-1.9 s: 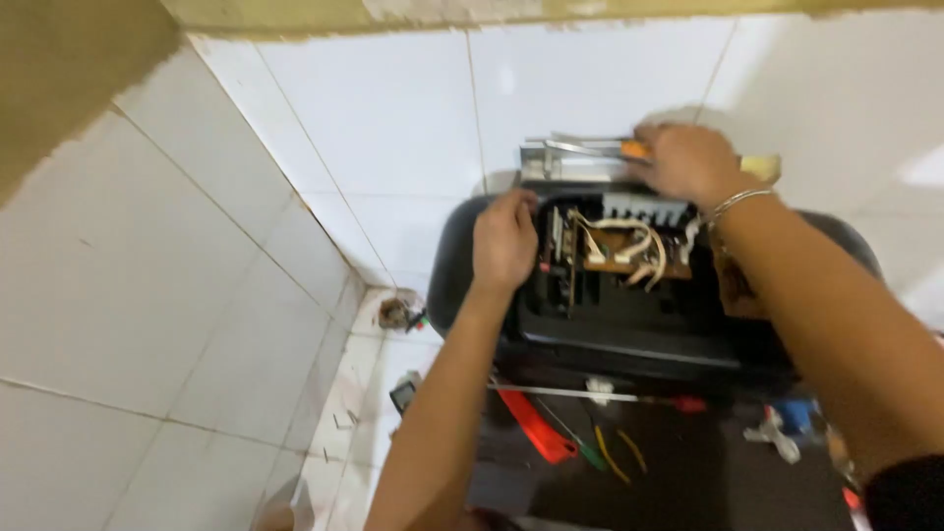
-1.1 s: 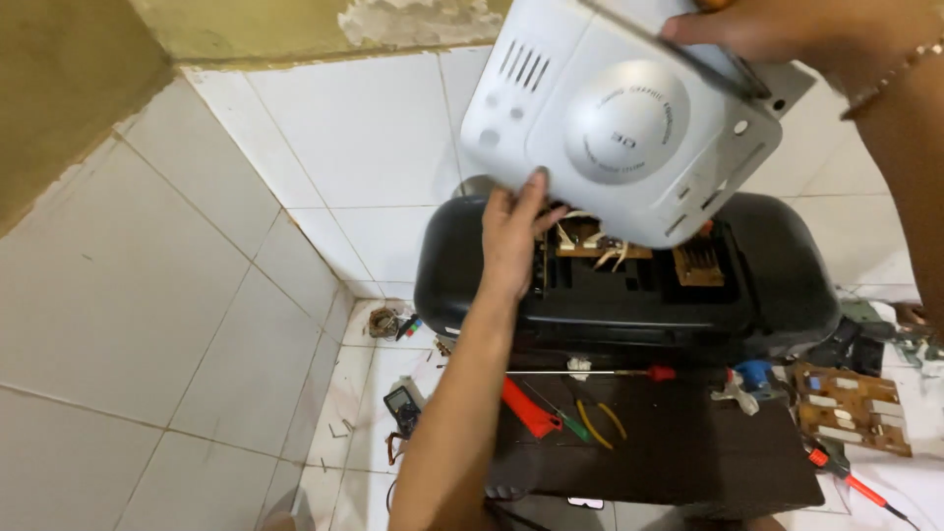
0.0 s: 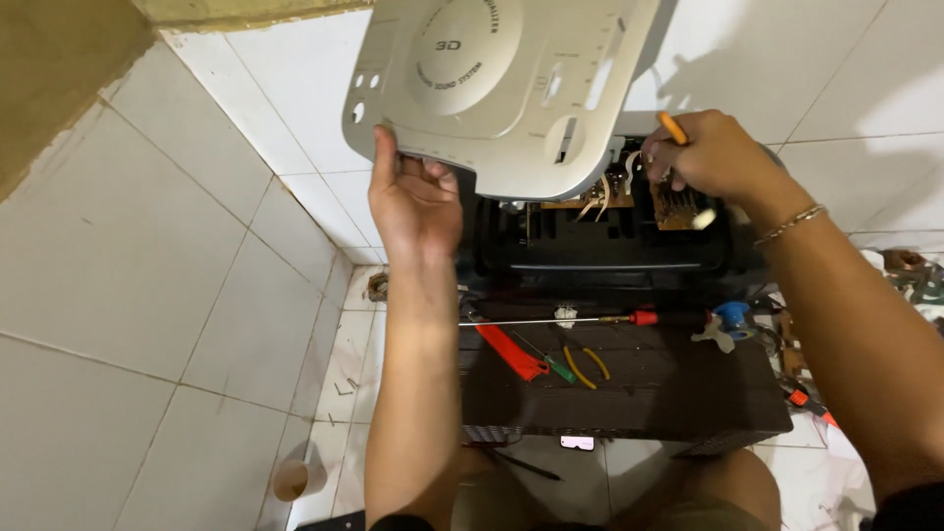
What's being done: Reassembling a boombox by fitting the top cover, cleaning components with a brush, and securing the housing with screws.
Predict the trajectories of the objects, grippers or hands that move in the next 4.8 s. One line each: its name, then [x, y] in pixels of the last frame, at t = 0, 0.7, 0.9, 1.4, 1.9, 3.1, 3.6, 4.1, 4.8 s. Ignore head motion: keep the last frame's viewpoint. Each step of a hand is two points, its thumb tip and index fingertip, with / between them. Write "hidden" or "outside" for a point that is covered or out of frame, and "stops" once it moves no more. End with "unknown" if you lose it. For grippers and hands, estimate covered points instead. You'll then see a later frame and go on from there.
silver boombox top cover: [494, 71] [494, 115] [491, 115] [478, 111] [470, 106] [479, 112] [483, 125] [481, 119] [485, 114]
orange-handled paintbrush: [684, 159] [622, 212] [613, 206] [598, 161] [560, 143] hidden hidden hidden hidden
left hand: [374, 123]/[397, 135] [419, 143]/[426, 140] [416, 147]/[427, 145] [406, 158]/[420, 164] [402, 161]/[416, 164] [402, 162]/[421, 167] [406, 158]/[417, 152] stops
right hand: [647, 160]/[642, 159] [624, 224]/[634, 218] [613, 220]/[602, 228] [578, 178]/[590, 170] [539, 162]/[549, 162] [508, 191]/[499, 174] stops

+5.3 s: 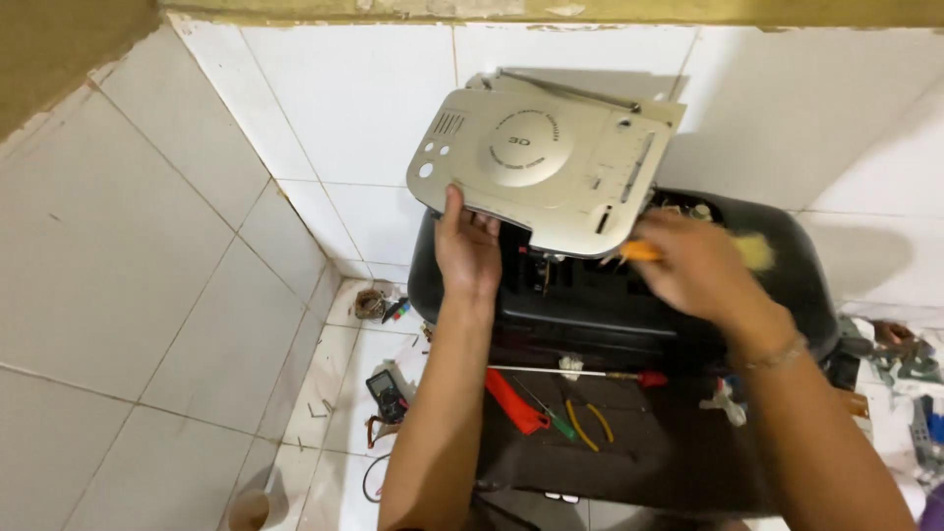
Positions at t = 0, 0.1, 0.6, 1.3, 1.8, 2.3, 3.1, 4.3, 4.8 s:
silver boombox top cover: [543, 159] [571, 160] [661, 222] [635, 194] [638, 206] [663, 159] [547, 138] [688, 162] [643, 218]
orange-handled paintbrush: [693, 251] [726, 236] [764, 317] [759, 254] [813, 248] [815, 210] [714, 261] [738, 269] [664, 321]
black boombox carry handle: [619, 314] [619, 314] [619, 314] [646, 313] [658, 271] [644, 313] [635, 326] stops
left hand: [452, 185]/[457, 197] [481, 191]/[489, 177] [579, 247]/[573, 224] [593, 309]/[599, 285] [610, 273]/[607, 254] [596, 313]/[597, 280] [498, 172]/[497, 164] [555, 65]/[545, 42] [555, 277]/[566, 226]
right hand: [625, 264]/[627, 251] [687, 225]/[687, 204] [792, 220]/[832, 250] [748, 186]/[766, 199] [736, 238]/[775, 240] [792, 153]/[782, 149] [726, 219]/[704, 250] [776, 203]/[804, 220] [688, 265]/[695, 266]

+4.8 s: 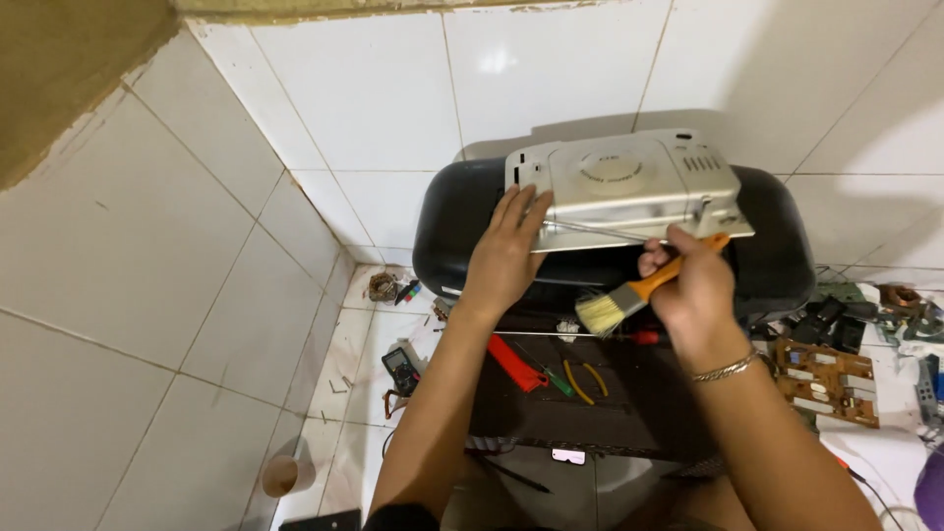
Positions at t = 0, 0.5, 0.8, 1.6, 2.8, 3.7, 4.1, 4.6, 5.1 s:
silver boombox top cover: [624, 187] [627, 199] [623, 205] [624, 188] [625, 170] [617, 196] [613, 218] [615, 219] [615, 210]
orange-handled paintbrush: [649, 285] [674, 336] [726, 353] [730, 318] [765, 157] [717, 265] [698, 302] [720, 287] [732, 289]
black boombox carry handle: [597, 280] [597, 280] [597, 280] [610, 268] [635, 177] [630, 131] stops
left hand: [543, 245]/[550, 196] [554, 266]/[551, 204] [550, 270]/[551, 205] [542, 249]/[552, 191] [575, 182]/[568, 164] [519, 210]/[505, 213] [531, 239]/[503, 215] [569, 267]/[522, 201] [570, 264]/[519, 200]
right hand: [669, 231]/[677, 232] [691, 256]/[676, 272] [709, 273]/[672, 289] [715, 284]/[723, 264] [713, 176]/[716, 180] [642, 261]/[650, 257] [634, 295]/[635, 287] [674, 284]/[709, 240] [686, 263]/[710, 234]

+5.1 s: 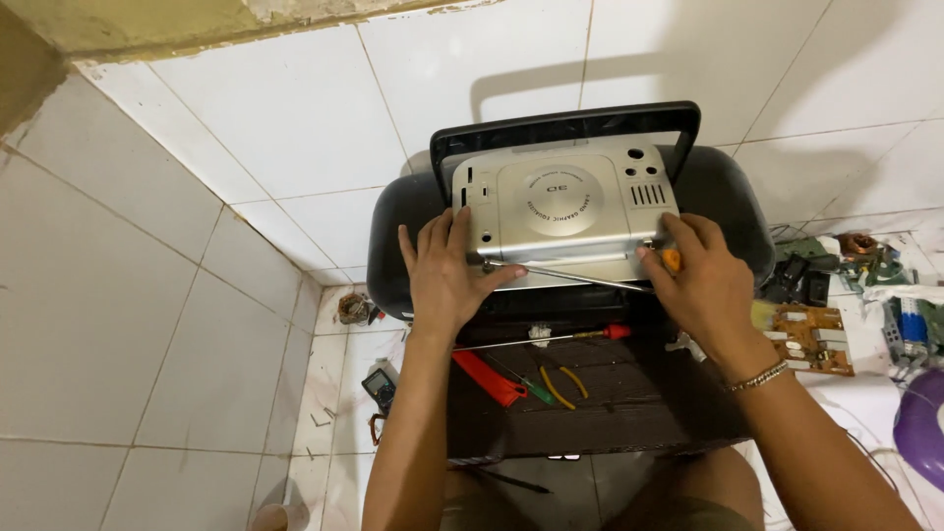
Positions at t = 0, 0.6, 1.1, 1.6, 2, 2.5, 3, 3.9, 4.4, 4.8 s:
orange-handled paintbrush: [693, 274] [691, 271] [691, 262] [686, 261] [683, 264] [708, 274] [721, 279] [737, 216] [710, 279] [712, 280]
left hand: [526, 272]/[464, 211] [523, 276]/[465, 225] [521, 301]/[488, 230] [526, 294]/[489, 234] [526, 298]/[484, 239] [522, 296]/[487, 235] [518, 294]/[489, 237] [552, 297]/[544, 222] [541, 294]/[548, 222] [544, 293]/[548, 223]
right hand: [644, 253]/[664, 220] [644, 258]/[664, 225] [641, 248]/[664, 219] [634, 252]/[652, 213] [632, 258]/[649, 218] [630, 256]/[647, 215] [630, 262]/[662, 213] [693, 203]/[698, 182] [629, 263]/[663, 211] [631, 259]/[661, 213]

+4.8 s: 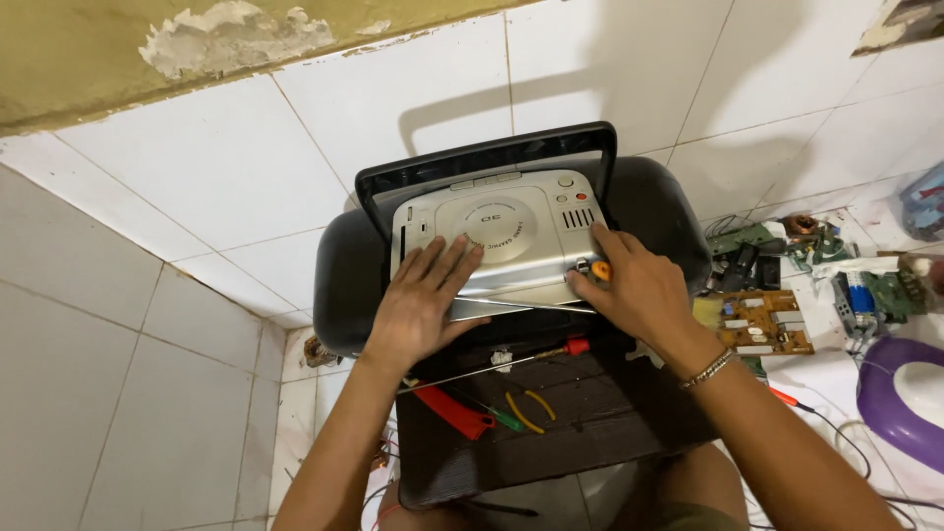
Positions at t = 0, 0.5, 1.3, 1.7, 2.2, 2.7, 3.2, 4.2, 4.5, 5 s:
orange-handled paintbrush: [649, 289] [642, 295] [622, 281] [630, 279] [658, 251] [657, 238] [656, 247] [398, 227] [375, 244] [495, 338]
left hand: [489, 320]/[483, 251] [488, 330]/[478, 256] [419, 307]/[393, 250] [415, 298]/[395, 256] [438, 328]/[396, 251] [442, 322]/[400, 248] [558, 275]/[521, 202] [537, 284]/[512, 253] [570, 285]/[507, 224] [531, 339]/[521, 293]
right hand: [569, 277]/[594, 227] [568, 285]/[584, 234] [574, 283]/[584, 239] [582, 279]/[590, 235] [618, 271]/[613, 206] [630, 233]/[624, 209] [645, 196]/[629, 232] [375, 253]/[387, 246] [377, 260]/[391, 247] [467, 339]/[462, 321]

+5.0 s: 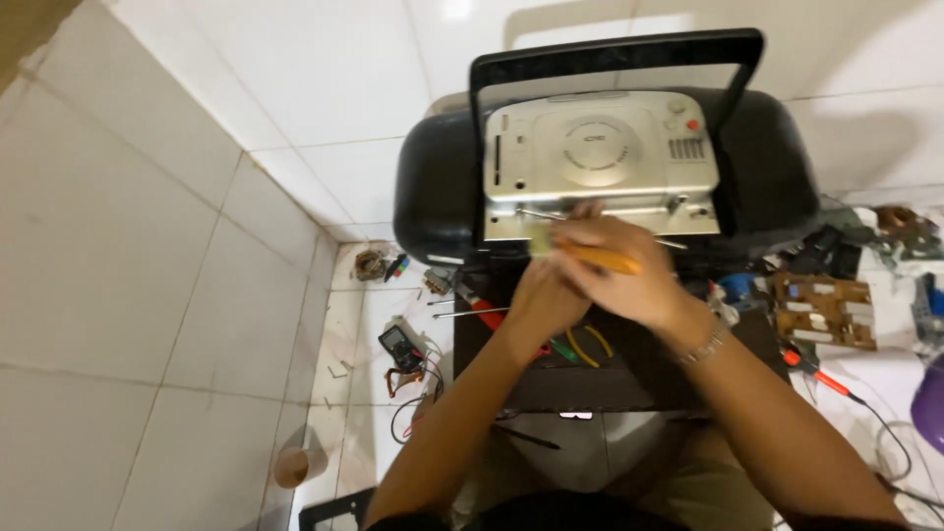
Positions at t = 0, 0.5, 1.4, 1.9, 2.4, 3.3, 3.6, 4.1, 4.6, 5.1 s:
orange-handled paintbrush: [584, 254] [577, 296] [703, 293] [764, 207] [610, 313] [766, 304] [708, 313] [661, 311] [669, 321] [800, 134]
left hand: [603, 272]/[604, 223] [495, 193]/[474, 147] [498, 196]/[475, 157] [497, 195]/[476, 159] [498, 193]/[483, 176] [498, 192]/[485, 178] [497, 194]/[483, 179] [493, 194]/[487, 177] [493, 195]/[482, 174] [484, 226]/[479, 196]
right hand: [554, 252]/[553, 232] [549, 290]/[550, 274] [686, 280]/[687, 258] [716, 211]/[733, 208] [581, 305]/[591, 281] [742, 279]/[745, 274] [683, 291]/[684, 286] [639, 289]/[640, 280] [654, 318]/[628, 307] [783, 124]/[799, 75]

